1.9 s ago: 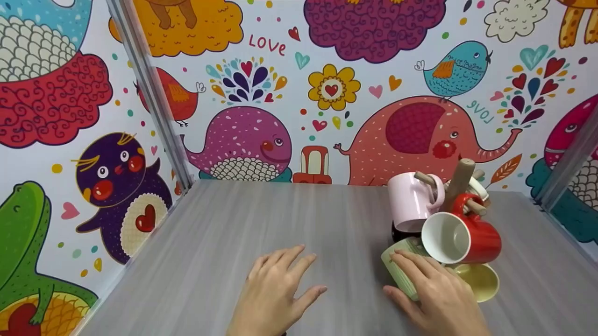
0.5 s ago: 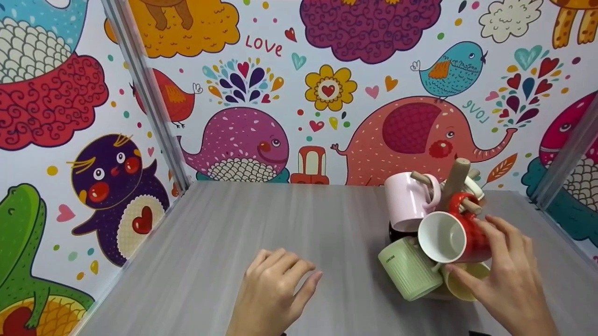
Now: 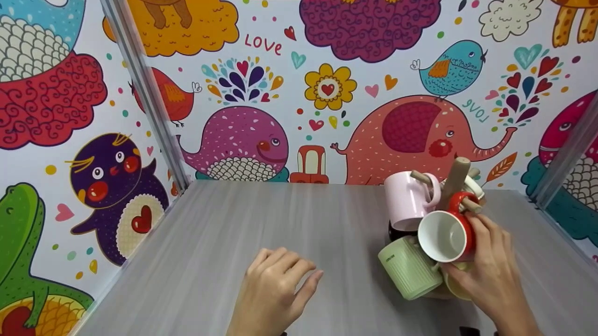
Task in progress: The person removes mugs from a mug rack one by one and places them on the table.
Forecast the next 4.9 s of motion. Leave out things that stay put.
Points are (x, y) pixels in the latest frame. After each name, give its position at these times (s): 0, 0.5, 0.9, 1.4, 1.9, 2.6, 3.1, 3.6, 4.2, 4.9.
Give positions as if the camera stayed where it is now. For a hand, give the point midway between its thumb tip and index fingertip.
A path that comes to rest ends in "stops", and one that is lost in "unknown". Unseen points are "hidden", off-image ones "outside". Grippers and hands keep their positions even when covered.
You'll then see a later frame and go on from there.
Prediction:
red mug with white inside: (452, 236) (450, 235) (449, 234) (448, 234) (448, 235) (450, 234) (455, 235) (461, 237) (481, 245) (507, 250)
right hand: (452, 246) (448, 244) (446, 241) (451, 239) (453, 240) (454, 240) (461, 241) (467, 243) (483, 250) (507, 247)

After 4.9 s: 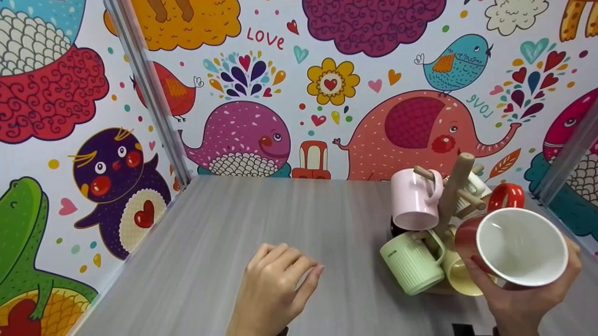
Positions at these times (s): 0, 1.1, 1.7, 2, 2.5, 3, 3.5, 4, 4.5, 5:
red mug with white inside: (511, 246) (514, 257) (478, 274) (475, 278) (459, 284) (446, 286) (438, 290) (432, 292) (430, 295) (427, 299)
left hand: (319, 274) (320, 273) (323, 273) (323, 273) (351, 283) (366, 286) (375, 287) (374, 286) (378, 290) (382, 297)
right hand: (511, 243) (530, 242) (489, 254) (481, 257) (469, 260) (455, 265) (446, 268) (435, 275) (425, 278) (422, 281)

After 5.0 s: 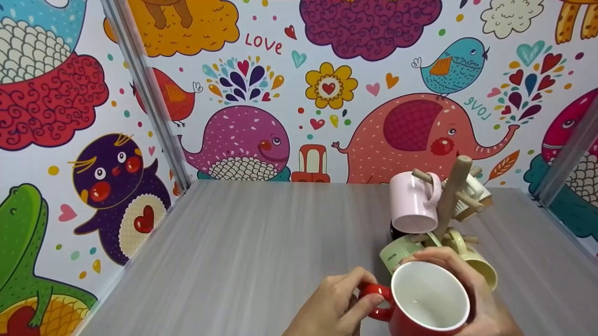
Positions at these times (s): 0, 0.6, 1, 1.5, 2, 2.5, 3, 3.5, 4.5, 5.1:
red mug with white inside: (427, 302) (419, 307) (415, 307) (412, 301) (399, 294) (381, 272) (361, 249) (355, 248) (324, 234) (316, 232)
left hand: (382, 301) (376, 315) (373, 319) (369, 310) (360, 302) (346, 284) (336, 267) (328, 265) (304, 251) (297, 248)
right hand: (421, 285) (412, 295) (405, 295) (408, 287) (420, 265) (433, 255) (429, 254) (428, 256) (418, 266) (416, 272)

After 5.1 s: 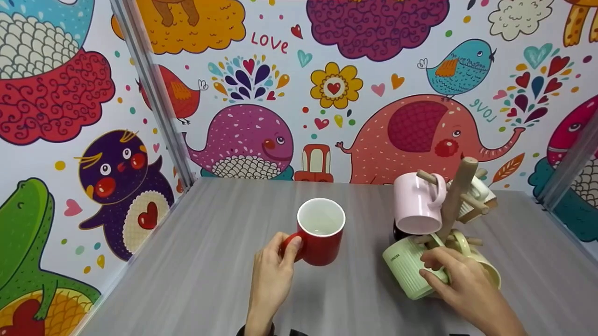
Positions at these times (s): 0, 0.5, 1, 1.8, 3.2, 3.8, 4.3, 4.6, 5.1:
red mug with white inside: (320, 231) (305, 225) (298, 223) (291, 226) (282, 237) (280, 240) (278, 243) stops
left hand: (301, 246) (287, 243) (281, 241) (274, 244) (268, 252) (267, 254) (265, 256) stops

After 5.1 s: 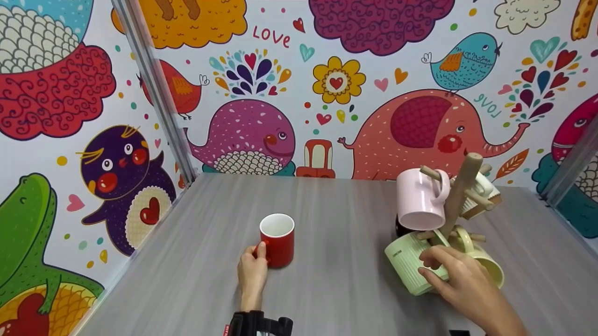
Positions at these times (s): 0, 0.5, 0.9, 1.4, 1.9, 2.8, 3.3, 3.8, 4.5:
left hand: (263, 253) (259, 254) (260, 257) (258, 254) (283, 251) (300, 271) stops

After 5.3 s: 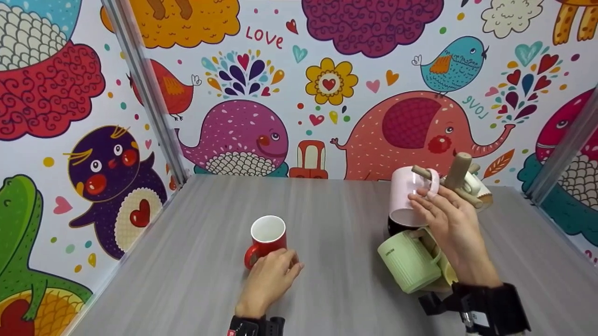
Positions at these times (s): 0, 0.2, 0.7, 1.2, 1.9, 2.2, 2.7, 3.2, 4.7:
pale pink mug: (412, 195) (412, 195) (407, 185) (388, 187) (377, 205) (377, 208) (388, 220) (397, 240) (448, 252)
right hand: (428, 193) (428, 193) (413, 189) (405, 202) (411, 219) (418, 226) (432, 245) (445, 256) (495, 259)

